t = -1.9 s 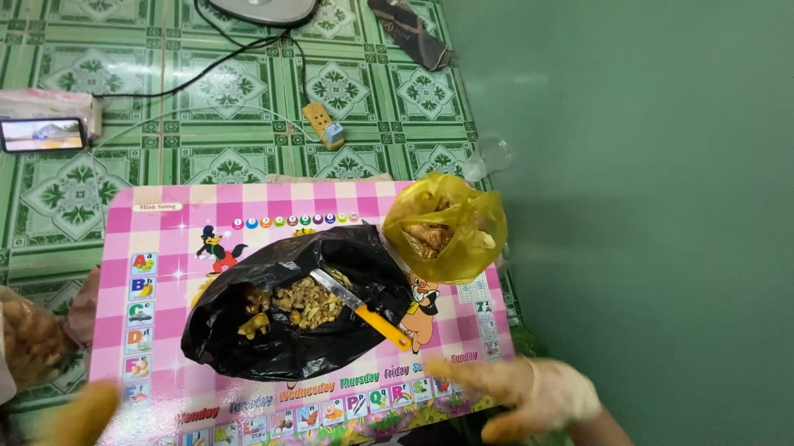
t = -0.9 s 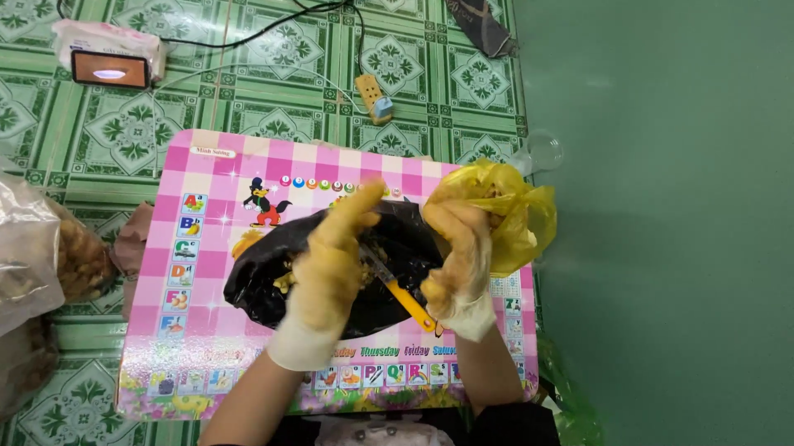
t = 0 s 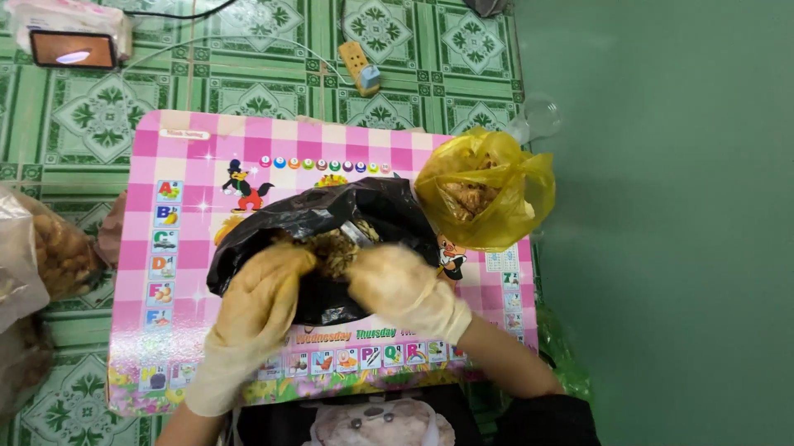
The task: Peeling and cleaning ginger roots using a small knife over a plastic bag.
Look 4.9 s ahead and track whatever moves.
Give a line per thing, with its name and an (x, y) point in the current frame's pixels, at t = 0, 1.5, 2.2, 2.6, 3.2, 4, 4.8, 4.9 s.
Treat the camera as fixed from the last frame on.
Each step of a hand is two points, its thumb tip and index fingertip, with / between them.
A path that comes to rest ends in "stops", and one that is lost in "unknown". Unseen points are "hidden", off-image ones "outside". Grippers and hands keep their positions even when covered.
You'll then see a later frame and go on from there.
small knife with yellow handle: (363, 243) (386, 262) (375, 270) (369, 268) (368, 269) (360, 276) (364, 251) (363, 251)
knobby ginger piece: (271, 272) (271, 272) (271, 272) (271, 272) (271, 272) (271, 272) (311, 251) (317, 245)
left hand: (294, 275)/(303, 259) (317, 268)/(314, 259) (346, 268)/(345, 251) (322, 260)/(329, 271) (317, 256)/(316, 244) (305, 326)/(308, 299) (333, 275)/(331, 244) (335, 264)/(335, 248)
right hand: (355, 294)/(348, 273) (392, 269)/(378, 246) (381, 271)/(370, 282) (379, 267)/(377, 285) (381, 262)/(371, 296) (371, 283)/(351, 268) (372, 271)/(356, 245) (372, 265)/(357, 239)

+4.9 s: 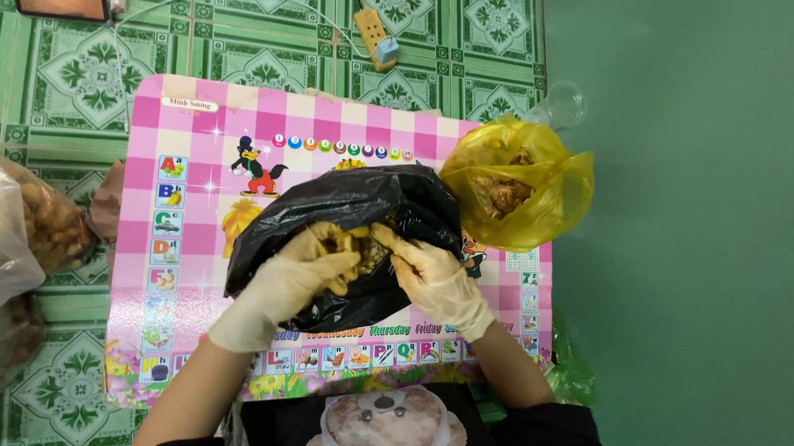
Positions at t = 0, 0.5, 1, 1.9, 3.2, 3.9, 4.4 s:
small knife with yellow handle: (391, 254) (399, 254) (383, 276) (369, 275) (380, 268) (388, 271) (395, 250)
knobby ginger piece: (339, 245) (342, 248) (350, 262) (338, 268) (342, 260) (340, 266) (1, 174)
left hand: (353, 262)/(353, 244) (351, 269)/(353, 247) (370, 294)/(378, 237) (372, 291)/(373, 242) (368, 279)/(371, 238) (352, 292)/(345, 241) (59, 172)/(41, 203)
right hand: (394, 265)/(378, 235) (399, 255)/(390, 225) (392, 288)/(377, 247) (385, 286)/(367, 258) (389, 283)/(381, 247) (395, 260)/(403, 303) (402, 240)/(409, 281)

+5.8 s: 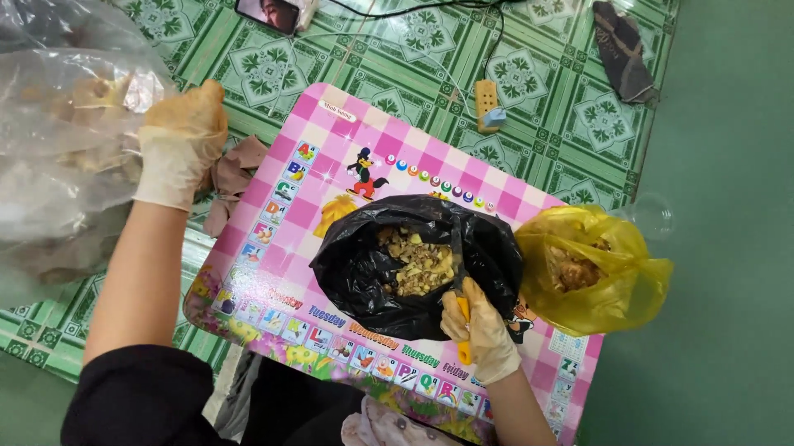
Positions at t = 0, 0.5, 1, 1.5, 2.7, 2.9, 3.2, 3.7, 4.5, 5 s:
left hand: (216, 104)/(208, 113) (112, 116)/(121, 104) outside (53, 160)/(91, 116) (444, 282)/(420, 282) (447, 253)/(420, 255) (436, 262)/(424, 253) (438, 270)/(430, 260) (435, 281)/(425, 275) (434, 285)/(426, 268)
right hand: (468, 279)/(467, 314) (463, 280)/(465, 315) (462, 280)/(455, 321) (463, 280)/(462, 313) (467, 276)/(467, 314) (466, 277)/(466, 315) (461, 279)/(463, 315) (459, 280)/(460, 310) (456, 283)/(455, 326) (459, 283)/(457, 325)

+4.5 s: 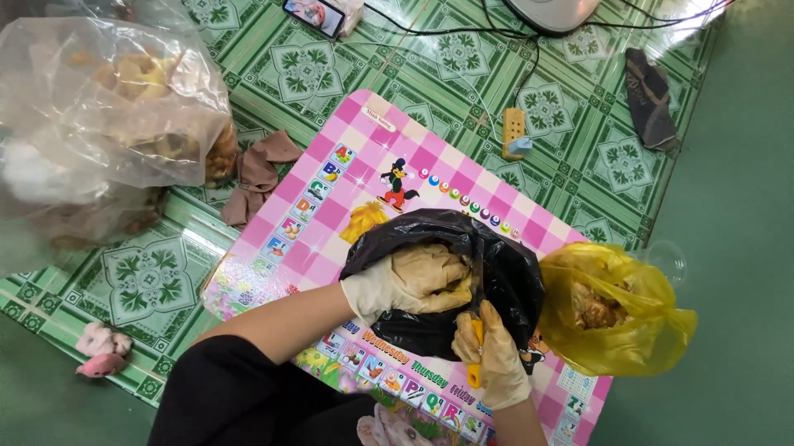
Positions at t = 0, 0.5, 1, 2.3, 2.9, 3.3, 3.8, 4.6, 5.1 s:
knobby ginger piece: hidden hidden hidden hidden (462, 276) (455, 285) (458, 286) stops
left hand: (471, 298)/(459, 290) (466, 301)/(457, 283) (468, 296)/(458, 282) (473, 191)/(453, 213) (471, 301)/(472, 271) (463, 313)/(479, 276) (452, 295)/(468, 281) (464, 313)/(495, 275) (467, 310)/(496, 274)
right hand: (482, 302)/(476, 346) (484, 303)/(477, 345) (484, 302)/(476, 346) (493, 299)/(488, 338) (489, 299)/(484, 343) (485, 316)/(488, 283) (474, 314)/(487, 279) (476, 330)/(484, 305) (470, 333)/(479, 308)

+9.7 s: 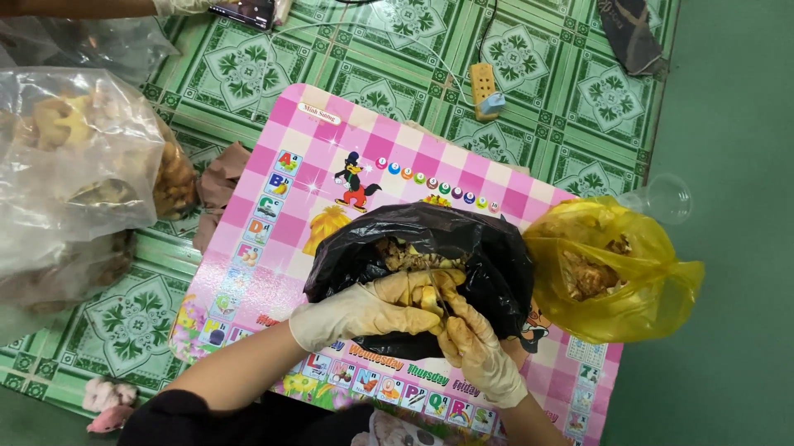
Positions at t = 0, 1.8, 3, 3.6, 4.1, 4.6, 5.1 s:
small knife with yellow handle: (445, 310) (454, 306) (456, 310) (466, 306) stops
left hand: (432, 318)/(456, 278) (218, 137)/(232, 107) (413, 313)/(405, 321) (408, 278)/(415, 263) (394, 275)/(421, 268) (431, 294)/(415, 284) (211, 102)/(207, 109)
right hand: (453, 326)/(452, 303) (458, 303)/(448, 326) (463, 306)/(453, 334) (474, 297)/(469, 337) (473, 294)/(468, 338) (473, 293)/(473, 330) (474, 292)/(475, 325)

